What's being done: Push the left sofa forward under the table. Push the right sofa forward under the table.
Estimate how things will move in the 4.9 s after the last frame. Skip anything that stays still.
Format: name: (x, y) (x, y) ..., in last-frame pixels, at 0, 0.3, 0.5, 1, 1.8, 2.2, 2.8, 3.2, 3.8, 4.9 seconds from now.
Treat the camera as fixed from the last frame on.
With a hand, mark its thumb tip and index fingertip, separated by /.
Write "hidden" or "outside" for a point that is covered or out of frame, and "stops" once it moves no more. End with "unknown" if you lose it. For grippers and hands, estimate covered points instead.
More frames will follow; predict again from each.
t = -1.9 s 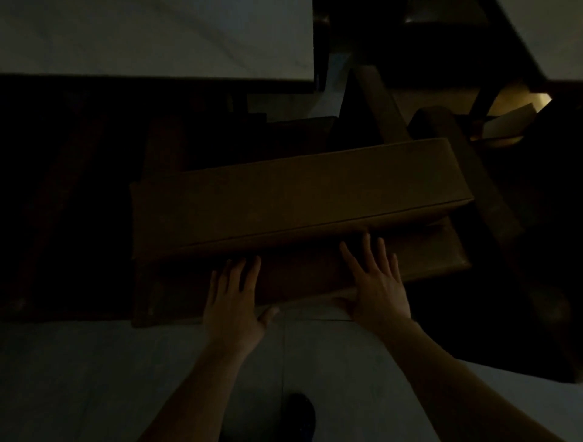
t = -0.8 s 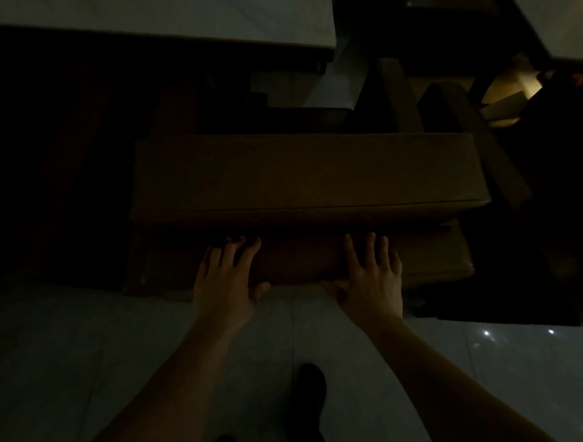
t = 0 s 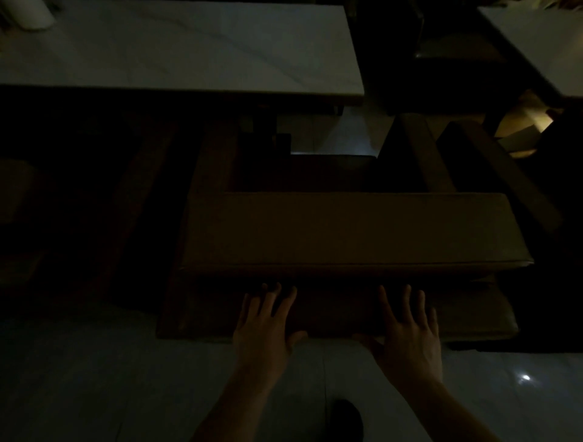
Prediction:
brown leather sofa chair: (351, 232) (346, 230) (341, 213) (339, 197) outside stops
brown leather sofa chair: (547, 210) (547, 210) (547, 210) (547, 210) (547, 210) (547, 210) (547, 210) (547, 210) (547, 210) outside
left hand: (307, 329)/(293, 287) (303, 329)/(291, 287) (299, 308)/(287, 269) (314, 272)/(299, 238) (408, 307)/(368, 236) outside outside outside outside outside
right hand: (355, 324)/(384, 287) (353, 321)/(380, 282) (347, 304)/(375, 263) (357, 276)/(381, 237) (472, 334)/(496, 262) outside outside outside outside outside

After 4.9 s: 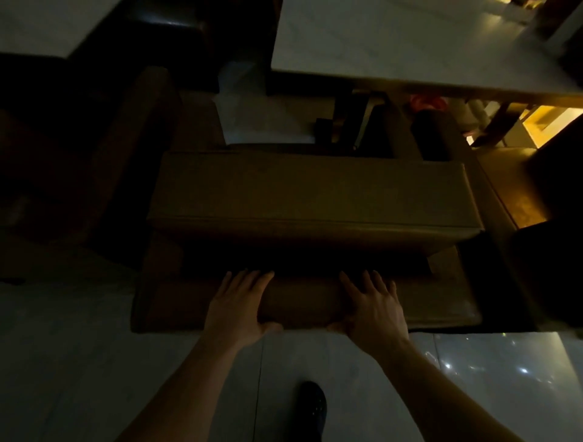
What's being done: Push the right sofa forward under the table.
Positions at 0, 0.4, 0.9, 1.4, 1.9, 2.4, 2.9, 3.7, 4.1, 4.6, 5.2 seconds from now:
brown leather sofa chair: (314, 196) (313, 204) (307, 157) (306, 160) (429, 178) stops
glossy brown leather sofa chair: (551, 237) (551, 237) (551, 237) (551, 237) (551, 237) (551, 237) (551, 237) (551, 237) outside outside outside
left hand: (285, 323)/(272, 265) (270, 324)/(265, 265) (269, 258)/(263, 209) (266, 253)/(258, 205) (292, 239)/(281, 179) outside outside outside outside outside outside
right hand: (326, 321)/(343, 266) (315, 326)/(332, 269) (309, 257)/(325, 211) (306, 257)/(320, 209) (351, 253)/(377, 195) outside outside outside outside outside outside

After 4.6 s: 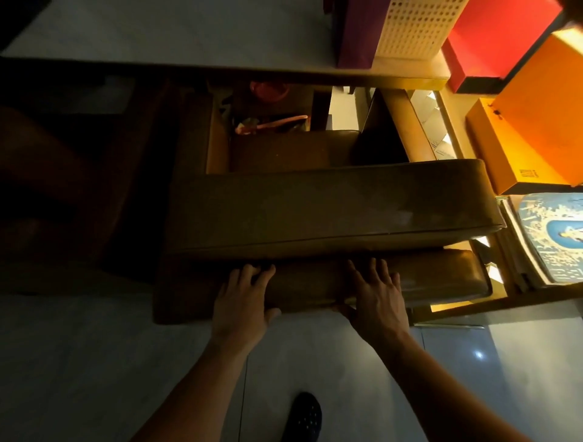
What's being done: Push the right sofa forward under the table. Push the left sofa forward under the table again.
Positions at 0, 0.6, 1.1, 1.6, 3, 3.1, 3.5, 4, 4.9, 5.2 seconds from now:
brown leather sofa chair: (55, 178) (55, 178) (55, 178) (55, 178) (55, 178) (55, 178) (55, 178) (55, 178) outside (5, 156)
glossy brown leather sofa chair: (332, 210) (320, 239) (318, 228) (318, 192) (324, 199) (331, 199) (337, 196) stops
left hand: (283, 303)/(272, 261) (245, 351)/(236, 300) (241, 324)/(238, 279) (245, 271)/(241, 231) (246, 278)/(240, 231) (239, 285)/(231, 236) (65, 308)/(63, 247) outside outside outside
right hand: (331, 301)/(351, 255) (295, 353)/(319, 302) (291, 330)/(313, 282) (290, 277)/(311, 236) (291, 279)/(316, 235) (286, 280)/(310, 239) (123, 308)/(149, 253) outside outside outside

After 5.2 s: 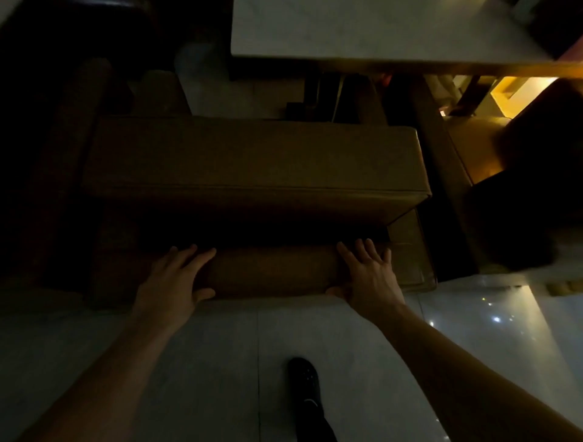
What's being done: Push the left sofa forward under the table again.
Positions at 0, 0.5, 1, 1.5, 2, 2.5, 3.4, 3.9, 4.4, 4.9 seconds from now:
brown leather sofa chair: (36, 182) (36, 182) (36, 182) (36, 182) (36, 182) (36, 182) outside outside outside outside
brown leather sofa chair: (258, 162) (265, 155) (257, 150) (270, 158) (304, 172) stops
left hand: (214, 286)/(210, 245) (214, 283)/(212, 244) (217, 281)/(211, 240) (222, 285)/(208, 239) outside outside outside outside outside outside
right hand: (325, 285)/(342, 237) (326, 281)/(340, 231) (327, 279)/(340, 230) (319, 286)/(339, 232) (36, 381)/(69, 285) outside outside outside outside outside

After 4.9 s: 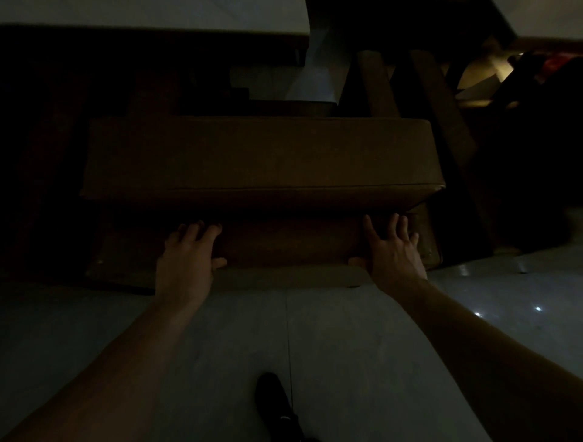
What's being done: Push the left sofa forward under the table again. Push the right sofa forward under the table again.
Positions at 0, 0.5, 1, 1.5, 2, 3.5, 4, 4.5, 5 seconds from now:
brown leather sofa chair: (264, 159) (264, 145) (275, 157) (291, 163) (295, 158) (278, 165) (279, 180) (306, 173) (306, 173)
left hand: (222, 260)/(217, 229) (226, 250)/(218, 218) (227, 250)/(218, 217) (226, 246)/(218, 212) (211, 249)/(188, 202) (172, 253)/(155, 211) (171, 267)/(157, 226) (214, 253)/(192, 216) (475, 273)/(441, 225)
right hand: (350, 253)/(370, 212) (348, 245)/(368, 203) (341, 250)/(358, 202) (329, 244)/(353, 200) (305, 252)/(321, 199) (273, 253)/(292, 209) (271, 258)/(292, 215) (293, 264)/(310, 218) (539, 283)/(554, 229)

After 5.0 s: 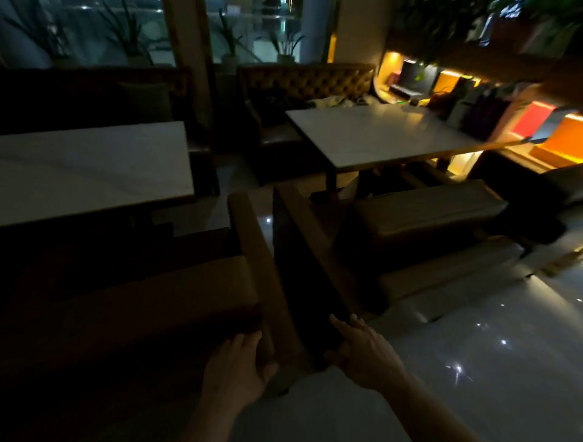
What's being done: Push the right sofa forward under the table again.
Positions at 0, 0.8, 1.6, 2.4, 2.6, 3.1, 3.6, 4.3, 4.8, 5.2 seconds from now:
brown leather sofa chair: (426, 211) (426, 211) (432, 207) (436, 225) (434, 231) (420, 220) (418, 219) (409, 225) stops
left hand: (279, 360)/(263, 327) (462, 286)/(435, 257) (443, 284)/(420, 251) (442, 307)/(421, 275) (438, 313)/(419, 280) (422, 303)/(404, 269) (421, 301)/(403, 268) (465, 292)/(434, 258) outside/(548, 241) outside
right hand: (327, 352)/(332, 309) (501, 287)/(498, 266) (472, 271)/(458, 239) (475, 295)/(460, 263) (473, 303)/(457, 271) (458, 290)/(444, 259) (456, 288)/(444, 257) (491, 288)/(476, 255) outside outside

